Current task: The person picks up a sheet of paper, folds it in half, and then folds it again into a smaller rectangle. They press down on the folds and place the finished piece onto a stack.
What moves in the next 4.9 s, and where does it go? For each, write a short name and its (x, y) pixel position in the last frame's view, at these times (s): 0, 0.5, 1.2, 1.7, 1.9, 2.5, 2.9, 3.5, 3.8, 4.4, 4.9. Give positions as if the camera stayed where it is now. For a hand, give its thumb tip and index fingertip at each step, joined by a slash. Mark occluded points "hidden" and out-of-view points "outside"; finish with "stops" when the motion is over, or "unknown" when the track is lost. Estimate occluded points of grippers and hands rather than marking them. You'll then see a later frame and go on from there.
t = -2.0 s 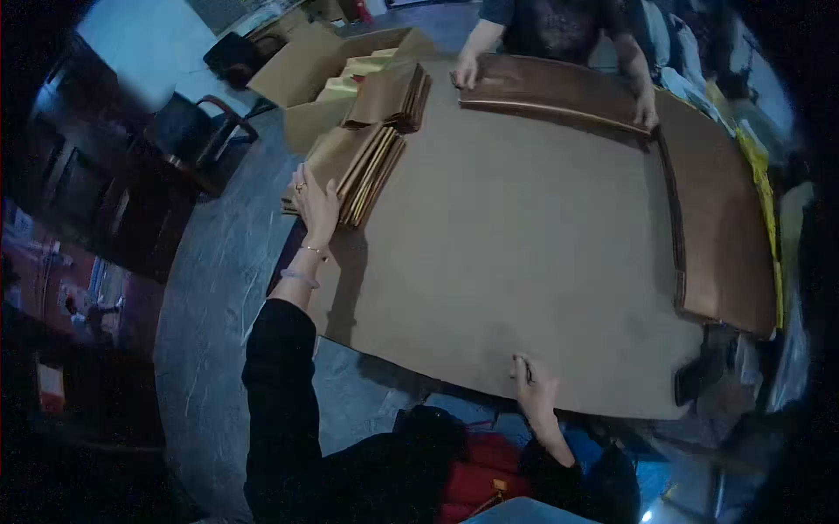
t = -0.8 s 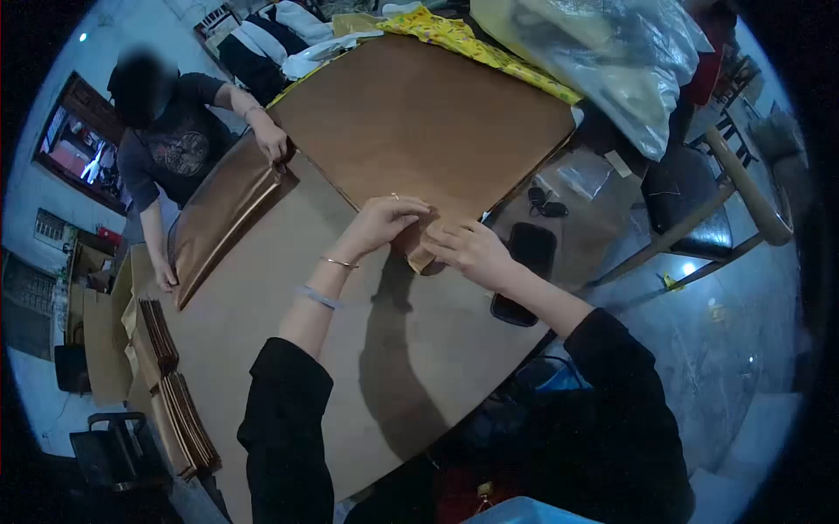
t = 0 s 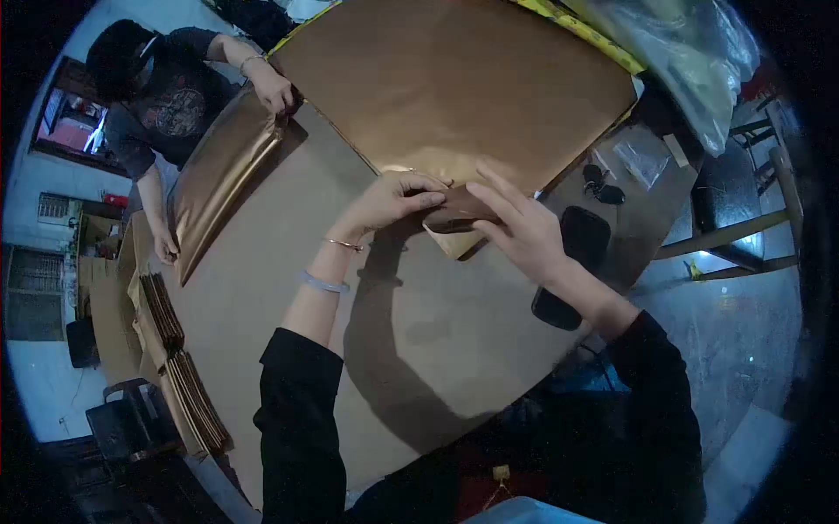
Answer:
large gold paper sheet: (452, 85) (454, 89) (452, 85) (452, 83) (451, 80) (460, 61) (425, 34) (214, 369) outside (337, 377) (333, 368)
left hand: (443, 198)/(447, 191) (439, 207)/(448, 199) (439, 204)/(447, 197) (443, 204)/(448, 192) (440, 194)/(446, 186) (415, 173)/(430, 155) (266, 228)/(274, 196) outside unknown
right hand: (481, 220)/(474, 188) (480, 217)/(481, 204) (474, 225)/(475, 215) (472, 208)/(476, 199) (479, 201)/(482, 183) (533, 202)/(532, 168) (620, 170)/(662, 142) (571, 462)/(600, 379) unknown

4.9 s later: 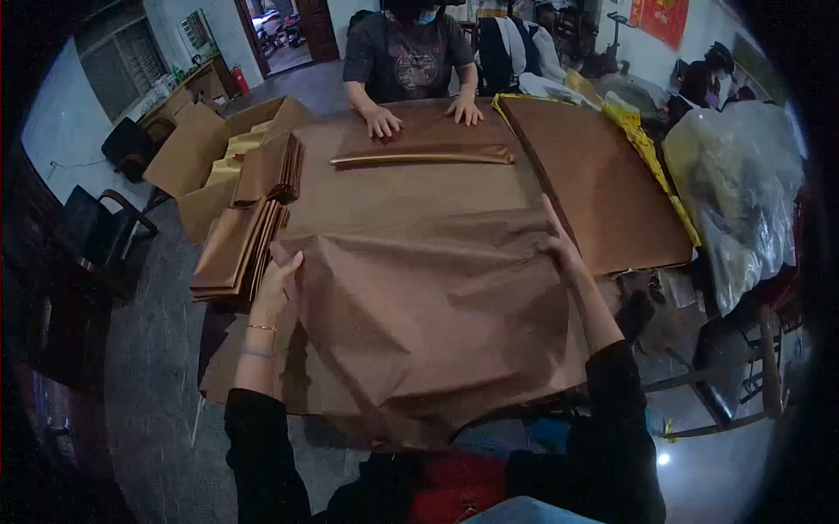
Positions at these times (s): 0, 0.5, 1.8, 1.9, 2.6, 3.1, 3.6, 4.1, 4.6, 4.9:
large gold paper sheet: (430, 312) (431, 304) (431, 325) (433, 320) (428, 321) (428, 331) (431, 350) (441, 369) (439, 348) (431, 325)
left hand: (298, 254)/(302, 240) (326, 273)/(324, 270) (309, 310)/(312, 303) (308, 310)/(312, 304) (342, 436)/(336, 427) (343, 435)/(346, 435) (318, 446)/(328, 441) (301, 449)/(312, 445) (297, 338)/(311, 335) (304, 356)/(303, 348)
right hand: (545, 243)/(546, 199) (527, 258)/(534, 228) (575, 343)/(577, 314) (582, 363)/(580, 332) (576, 370)/(574, 361) (580, 359)/(576, 349) (597, 362)/(586, 355) (585, 422)/(581, 400) (575, 306)/(559, 306) (562, 305)/(562, 316)

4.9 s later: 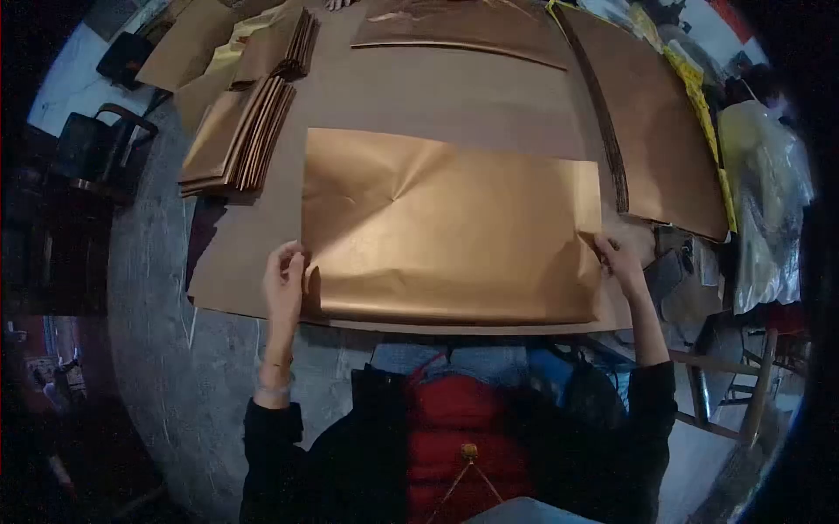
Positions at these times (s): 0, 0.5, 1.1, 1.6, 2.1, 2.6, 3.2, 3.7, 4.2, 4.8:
large gold paper sheet: (452, 229) (447, 225) (444, 207) (437, 194) (442, 189) stops
left hand: (298, 255)/(298, 246) (300, 275)/(293, 268) (309, 280)/(292, 266) (304, 276)/(288, 263) (307, 279)/(286, 262) (306, 277)/(286, 259) (308, 278)/(287, 261) (310, 278)/(288, 257) (315, 276)/(328, 255) (350, 281)/(334, 260)
right hand: (597, 238)/(594, 250) (601, 216)/(594, 224) (593, 190)/(588, 200) (586, 162)/(587, 167) (580, 160)/(585, 164) (578, 158)/(584, 161) (578, 157)/(584, 162) (575, 155)/(582, 160) (578, 157)/(587, 160) (580, 160)/(593, 158)

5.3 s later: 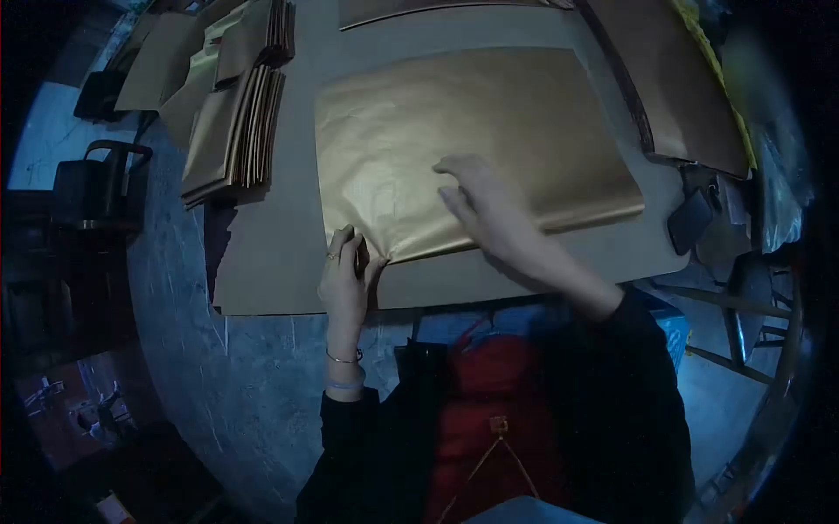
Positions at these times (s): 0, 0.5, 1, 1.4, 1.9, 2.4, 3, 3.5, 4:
large gold paper sheet: (469, 147) (478, 149) (486, 153) (490, 154) (458, 155) (435, 159) (454, 154) (461, 156) (453, 152)
left hand: (380, 260)/(359, 240) (372, 265)/(358, 236) (380, 259)/(357, 234) (373, 261)/(344, 235) (331, 273)/(278, 271) (336, 274)/(270, 279) (412, 270)/(405, 246) (448, 275)/(437, 251) (468, 285)/(447, 249)
right hand: (444, 195)/(443, 171) (363, 244)/(368, 204) (597, 198)/(594, 173) (655, 202)/(649, 182) (653, 199)/(647, 179) (583, 223)/(586, 194) (614, 217)/(621, 197) (622, 204)/(626, 218) (629, 208)/(616, 197)

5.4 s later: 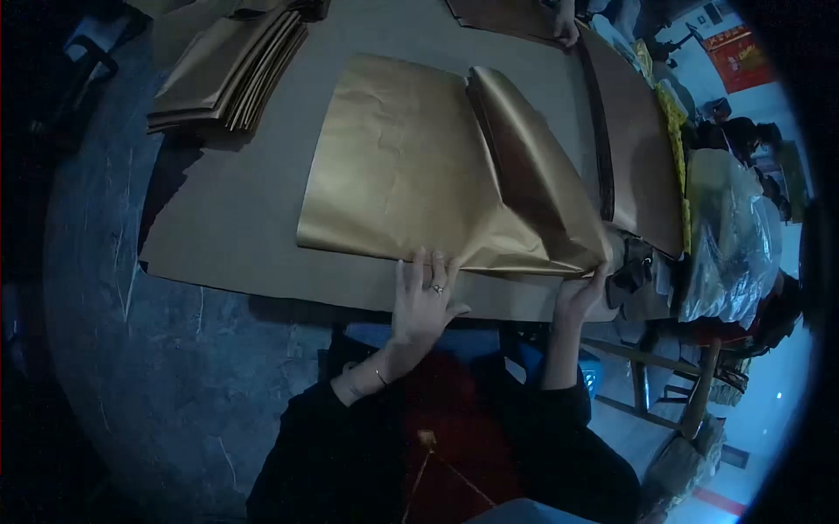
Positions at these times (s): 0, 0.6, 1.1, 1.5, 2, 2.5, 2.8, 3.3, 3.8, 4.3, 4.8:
large gold paper sheet: (446, 177) (462, 175) (418, 138) (399, 150) (396, 152) (394, 152) (394, 152) (389, 154) (398, 155) (409, 155) (425, 156)
left hand: (464, 311)/(455, 262) (472, 311)/(464, 261) (472, 311)/(458, 268) (470, 311)/(466, 280) (470, 311)/(467, 277) (473, 312)/(463, 285) (473, 311)/(467, 277) (344, 275)/(334, 255) (324, 253)/(310, 232) (326, 248)/(317, 234) (340, 255)/(336, 246)
right hand: (606, 265)/(597, 246) (602, 270)/(592, 254) (356, 159)/(362, 123) (331, 219)/(320, 180) (330, 232)/(311, 197) (328, 234)/(308, 203) (322, 242)/(306, 203) (321, 249)/(318, 197) (326, 249)/(317, 196) (432, 245)/(439, 208) (452, 251)/(454, 213)

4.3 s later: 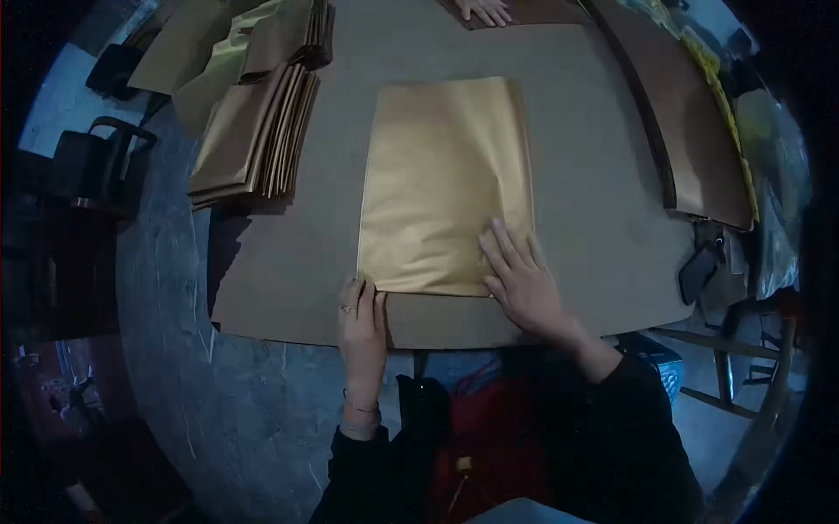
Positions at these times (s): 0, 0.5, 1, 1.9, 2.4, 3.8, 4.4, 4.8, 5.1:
large gold paper sheet: (446, 187) (462, 185) (460, 187) (455, 186) (458, 183) (449, 189) stops
left hand: (381, 295)/(370, 283) (396, 300)/(390, 292) (396, 303)/(388, 292) (490, 295)/(488, 282) (516, 309)/(521, 292) (541, 328)/(532, 287) (546, 335)/(539, 289) (548, 327)/(544, 285) (548, 338)/(539, 289)
right hand: (487, 275)/(488, 235) (509, 277)/(505, 237) (518, 264)/(513, 226) (516, 263)/(514, 225) (516, 265)/(513, 226) (543, 275)/(521, 243) (531, 181)/(513, 156) (513, 107)/(501, 87) (530, 163)/(523, 134)

